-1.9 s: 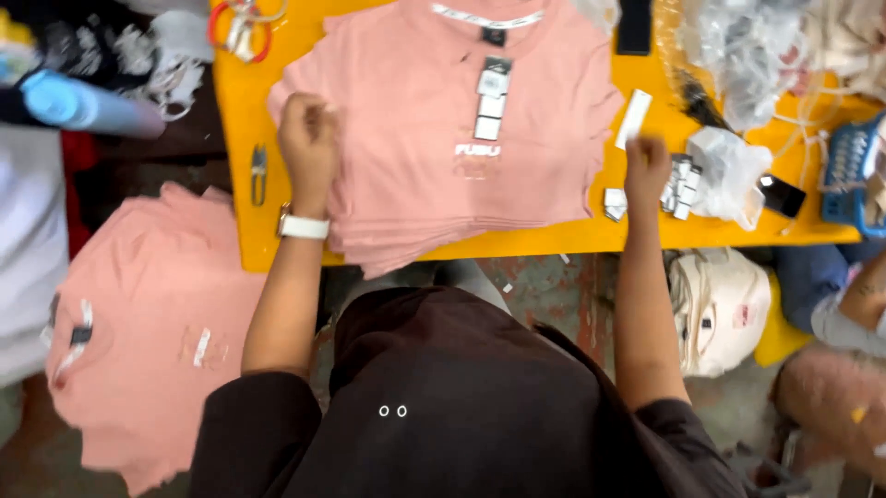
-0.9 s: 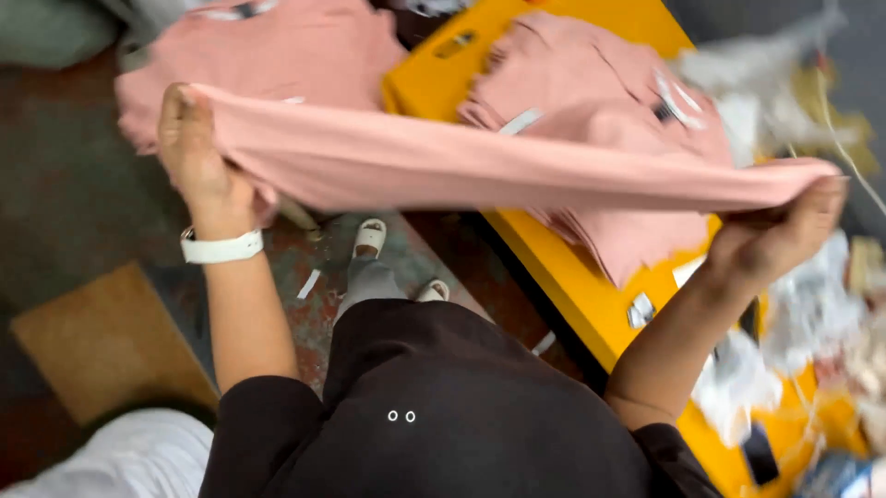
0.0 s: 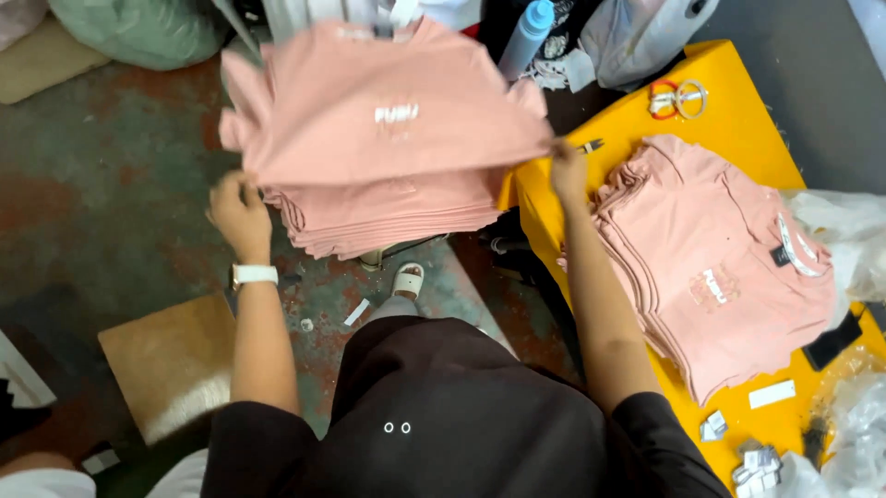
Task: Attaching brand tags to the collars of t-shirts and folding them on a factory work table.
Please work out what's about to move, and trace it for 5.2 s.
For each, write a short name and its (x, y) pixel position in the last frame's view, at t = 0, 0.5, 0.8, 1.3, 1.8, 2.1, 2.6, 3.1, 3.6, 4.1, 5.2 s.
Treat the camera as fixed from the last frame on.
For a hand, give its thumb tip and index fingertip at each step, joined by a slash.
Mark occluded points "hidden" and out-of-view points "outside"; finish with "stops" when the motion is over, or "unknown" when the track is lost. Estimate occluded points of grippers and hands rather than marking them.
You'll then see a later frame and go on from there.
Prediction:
pink FUBU t-shirt: (390, 108) (401, 140) stops
long black-and-white hang tag: hidden hidden (760, 490) (760, 490) (741, 485) outside (779, 404) (797, 406) (785, 410) (757, 348) (836, 281)
small black barcode tag: hidden hidden (708, 430) (703, 426) (720, 437) (757, 449) (793, 402) (803, 409) (784, 381) (763, 350) (843, 283)
thin black tag string: hidden hidden hidden hidden hidden hidden hidden (827, 488) (844, 455) hidden (853, 293)
left hand: (248, 182)/(252, 180) (518, 222)/(524, 218) (657, 349)/(666, 355) (712, 432)/(720, 425) (724, 441)/(719, 434) (764, 450)/(754, 441) (797, 399)/(798, 395) (795, 402)/(808, 404) (777, 400)/(787, 409) (754, 342)/(764, 345) (825, 280)/(834, 278)
right hand: (555, 150)/(543, 145) (553, 351)/(551, 348) (692, 438)/(704, 447) (708, 430)/(717, 432) (742, 483)/(745, 494) outside (814, 464)/(820, 464) (830, 482)/(835, 482) (855, 465)/(853, 462) (860, 374)/(859, 367) (848, 290)/(864, 294)

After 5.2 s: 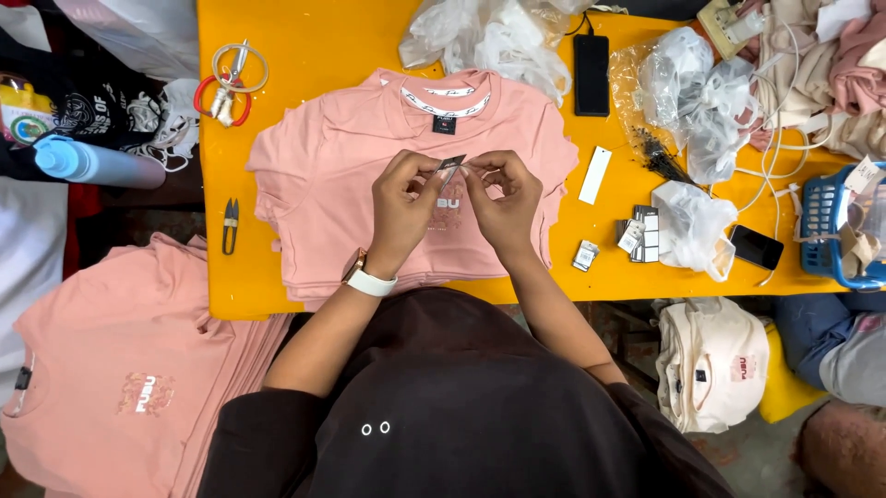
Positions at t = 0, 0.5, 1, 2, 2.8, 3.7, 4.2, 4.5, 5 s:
long black-and-white hang tag: (450, 165) (402, 188) (449, 188) (449, 188) hidden (428, 170) (431, 175) stops
small black barcode tag: (454, 162) (462, 171) (467, 177) (467, 177) hidden (442, 148) (444, 157) (455, 157) (455, 157)
thin black tag string: (465, 167) (459, 198) (474, 145) (488, 183) hidden (430, 126) (434, 136) (447, 134) (447, 134)
left hand: (444, 172)/(443, 168) (453, 201)/(452, 204) (435, 147)/(441, 130) (445, 134)/(443, 133) (468, 189)/(477, 191) (422, 129)/(423, 122) (425, 139)/(426, 135) (424, 149)/(416, 145) (285, 266)/(284, 264)
right hand: (461, 167)/(471, 161) (459, 196)/(454, 188) (469, 124)/(463, 116) (466, 132)/(458, 108) (426, 109)/(424, 107) (430, 112)/(428, 116) (429, 120)/(429, 128) (456, 127)/(455, 107) (540, 252)/(554, 259)

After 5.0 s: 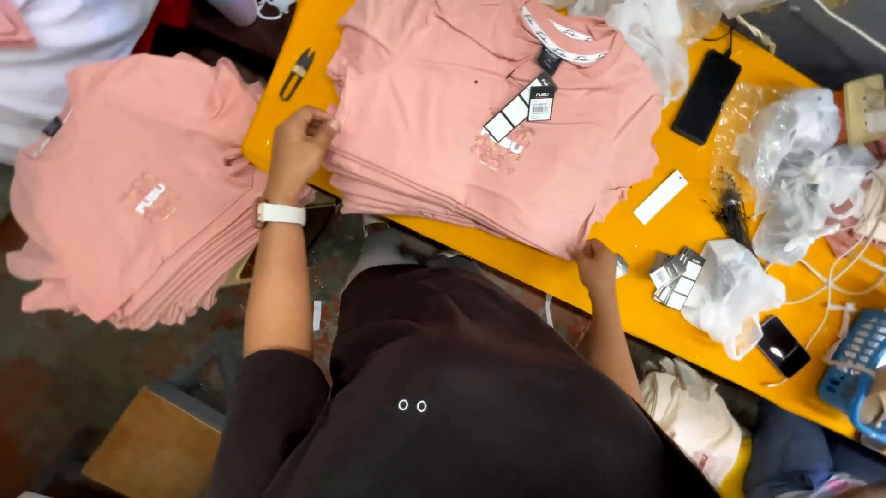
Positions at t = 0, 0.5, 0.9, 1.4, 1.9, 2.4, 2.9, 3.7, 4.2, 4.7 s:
pink FUBU t-shirt: (498, 125) (524, 67) (523, 91) (211, 244) outside (129, 171) stops
long black-and-white hang tag: (512, 113) outside (476, 12) hidden hidden hidden hidden hidden hidden hidden
white plastic bag of tags: (644, 41) (644, 41) (644, 41) (644, 41) (644, 41) (644, 41) (644, 41) outside outside (661, 5)
left hand: (333, 124)/(333, 122) (201, 145)/(202, 144) (328, 87)/(332, 70) outside outside (92, 300)/(87, 300) (465, 26)/outside outside outside outside/(635, 16)
right hand: (570, 245)/(581, 257) (802, 88)/(790, 112) (778, 47)/(782, 35) (378, 90)/(377, 75) outside (305, 239)/(307, 223) (456, 251)/(463, 236) (641, 95)/(652, 76) (646, 90)/(689, 46) (685, 96)/(678, 86)

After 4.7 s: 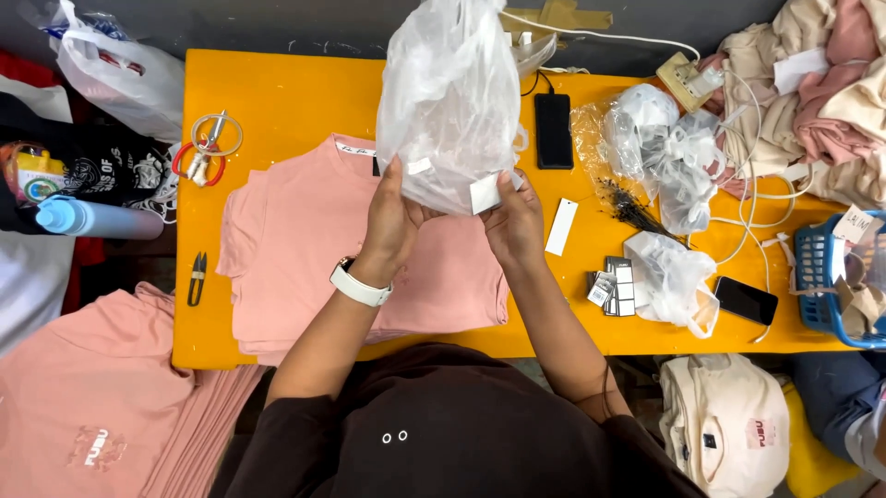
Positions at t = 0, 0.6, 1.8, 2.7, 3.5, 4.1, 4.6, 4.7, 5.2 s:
white plastic bag of tags: (448, 118) (466, 117) (514, 212) (449, 229) (446, 257) (491, 20) hidden hidden hidden
translucent white plastic bag: (473, 115) (473, 115) (473, 115) (473, 115) (473, 115) (473, 115) (495, 96) (511, 82) (445, 206)
large clear plastic bag: (529, 58) (529, 58) (529, 58) (529, 58) (529, 58) (486, 64) (449, 96) (443, 103) (443, 103)
left hand: (393, 150)/(425, 143) (393, 161)/(411, 141) (475, 233)/(465, 234) (438, 245)/(443, 226) (437, 261)/(444, 237) (465, 0)/outside (467, 52)/(461, 55) (491, 105)/(485, 58) (416, 207)/(421, 171)
right hand: (506, 173)/(499, 165) (501, 193)/(506, 173) (517, 199)/(516, 177) (466, 217)/(471, 211) (460, 265)/(453, 258) (513, 131)/(510, 117) (538, 122)/(530, 110) (514, 149)/(503, 134) (455, 241)/(462, 209)

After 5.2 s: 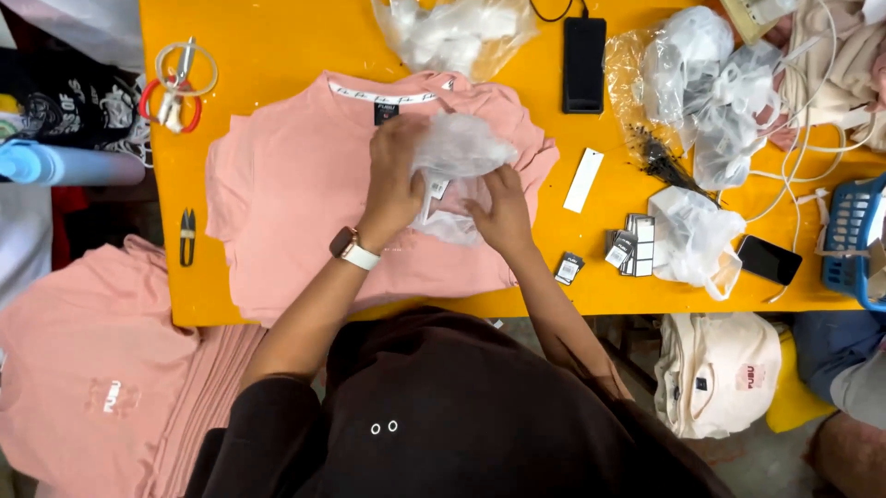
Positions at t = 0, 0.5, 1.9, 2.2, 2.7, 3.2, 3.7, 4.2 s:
translucent white plastic bag: (457, 166) (447, 162) (418, 169) stops
stack of small barcode tags: (439, 188) (435, 181) (484, 195) (487, 197) (484, 203) (514, 192) (481, 211) (483, 211)
left hand: (424, 167)/(431, 126) (399, 193)/(406, 133) (476, 203)/(456, 189) (473, 207)/(451, 189) (467, 203)/(449, 188) (450, 190)/(436, 181) (457, 202)/(462, 212) (450, 221)/(467, 219)
right hand: (467, 203)/(475, 167) (431, 200)/(444, 170) (493, 209)/(491, 170) (506, 198)/(506, 166) (496, 210)/(479, 175) (523, 196)/(508, 162) (508, 190)/(472, 169) (482, 211)/(473, 163)

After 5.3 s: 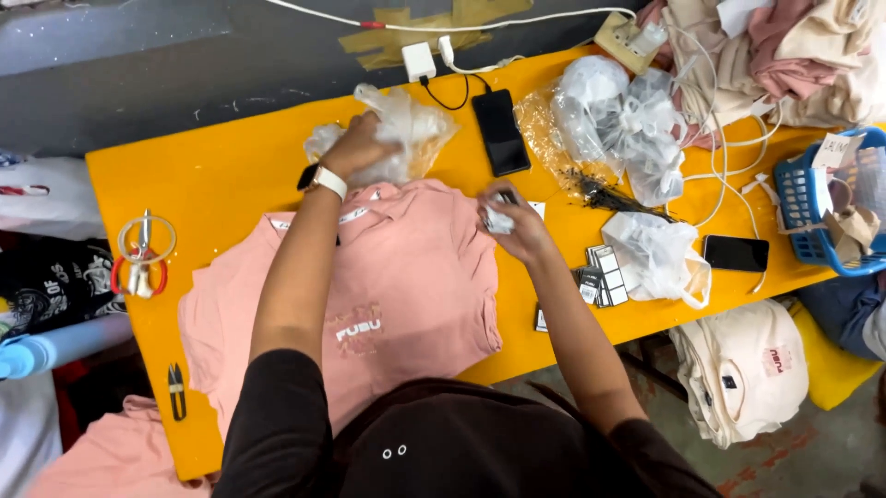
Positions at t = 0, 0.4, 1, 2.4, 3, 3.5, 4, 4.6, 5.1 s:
translucent white plastic bag: (381, 149) (416, 163) (400, 145) hidden hidden hidden hidden hidden hidden
large clear plastic bag: (395, 136) (397, 152) (386, 145) (370, 138) stops
stack of small barcode tags: (500, 214) (443, 127) (546, 197) (546, 319) stops
long black-and-white hang tag: (611, 275) (611, 275) (611, 275) (611, 275) (611, 275) (626, 289) (605, 318) (550, 319) (535, 318)
small black barcode tag: hidden hidden hidden hidden (550, 320) (549, 315) (549, 313) (555, 300) (540, 300)
left hand: (408, 146)/(383, 128) (433, 145)/(435, 135) (410, 155)/(410, 156) (536, 335)/(519, 321) (552, 325)/(554, 298) (545, 314)/(550, 305) (551, 310)/(549, 301) (562, 293)/(561, 285) (548, 292)/(547, 282)
right hand: (490, 205)/(487, 190) (416, 125)/(418, 120) (552, 179)/(542, 169) (543, 344)/(558, 337) (615, 283)/(630, 276) (630, 291)/(637, 281) (623, 300)/(626, 293) (617, 224)/(615, 219) (621, 197)/(624, 196)

